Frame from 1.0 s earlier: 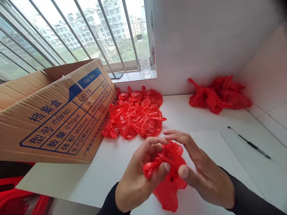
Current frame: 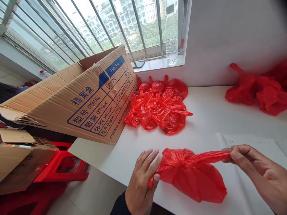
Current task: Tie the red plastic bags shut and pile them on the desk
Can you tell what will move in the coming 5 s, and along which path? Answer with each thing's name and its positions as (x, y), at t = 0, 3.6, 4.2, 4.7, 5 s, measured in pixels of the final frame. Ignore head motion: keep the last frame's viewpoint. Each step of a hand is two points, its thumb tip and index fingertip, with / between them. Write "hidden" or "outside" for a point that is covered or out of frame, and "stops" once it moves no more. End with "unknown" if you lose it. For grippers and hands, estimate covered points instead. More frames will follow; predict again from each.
red plastic bag: (191, 174) (129, 142) stops
red plastic bag: (270, 97) (286, 88) (198, 130) (190, 143) (185, 139)
left hand: (160, 178)/(164, 157) (162, 147)/(164, 140) (180, 136)/(179, 126) (181, 138)/(184, 136) (164, 133)/(166, 129)
right hand: (232, 156)/(227, 153) (268, 94)/(280, 85) (195, 164)/(186, 145) (201, 138)/(194, 130) (217, 141)/(214, 140)

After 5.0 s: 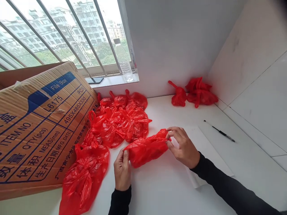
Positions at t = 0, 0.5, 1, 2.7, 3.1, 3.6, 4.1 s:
red plastic bag: (147, 149) (151, 155) (159, 152) (144, 177) (149, 175) (152, 179) (155, 177)
left hand: (129, 150)/(132, 144) (139, 155)/(140, 152) (138, 157)/(139, 150) (118, 172)/(117, 189) (123, 171)/(118, 199) (126, 176)/(125, 203) (129, 168)/(129, 193)
right hand: (169, 142)/(166, 141) (164, 152)/(162, 149) (178, 146)/(182, 153) (157, 171)/(153, 170) (155, 177)/(147, 171) (169, 168)/(165, 171) (173, 165)/(170, 169)

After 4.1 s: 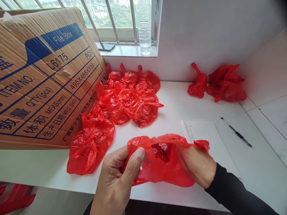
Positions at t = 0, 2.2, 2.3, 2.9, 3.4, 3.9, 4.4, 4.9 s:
red plastic bag: (162, 160) (174, 164) (171, 167) (164, 164) (171, 164) (143, 149) (125, 139) (118, 135)
right hand: (180, 152)/(175, 155) (170, 146)/(159, 138) (167, 152)/(157, 145) (185, 137)/(182, 146) (194, 131)/(188, 140) (196, 138)/(188, 129) (187, 141)/(179, 137) (188, 138)/(178, 139)

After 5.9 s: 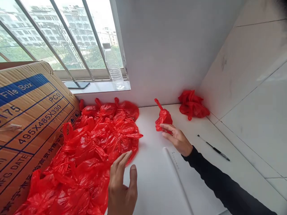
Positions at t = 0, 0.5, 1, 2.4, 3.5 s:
red plastic bag: (164, 120) (146, 187) (153, 195) outside outside
left hand: (134, 166)/(131, 153) (147, 187)/(146, 169) (148, 207)/(142, 178) outside outside
right hand: (162, 133)/(159, 126) (156, 179)/(149, 170) (165, 191)/(163, 181) outside (154, 191)/(161, 204)

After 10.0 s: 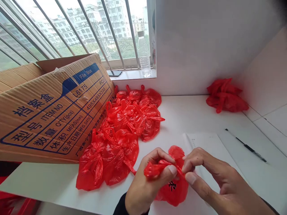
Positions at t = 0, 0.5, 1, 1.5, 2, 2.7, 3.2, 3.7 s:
red plastic bag: (173, 179) (175, 185) (174, 177) (175, 176) (177, 173) (148, 153) (148, 153) (149, 151)
left hand: (176, 168)/(173, 166) (169, 170)/(173, 167) (153, 185)/(157, 164) (160, 194)/(170, 179) (165, 177)/(170, 161) (147, 156)/(149, 141) (148, 155)/(148, 141) (150, 154)/(147, 138)
right hand: (186, 175)/(181, 172) (174, 160)/(165, 158) (189, 146)/(189, 151) (189, 141)/(188, 143) (187, 145)/(184, 140) (156, 172)/(150, 155) (155, 175)/(152, 155) (168, 174)/(161, 163)

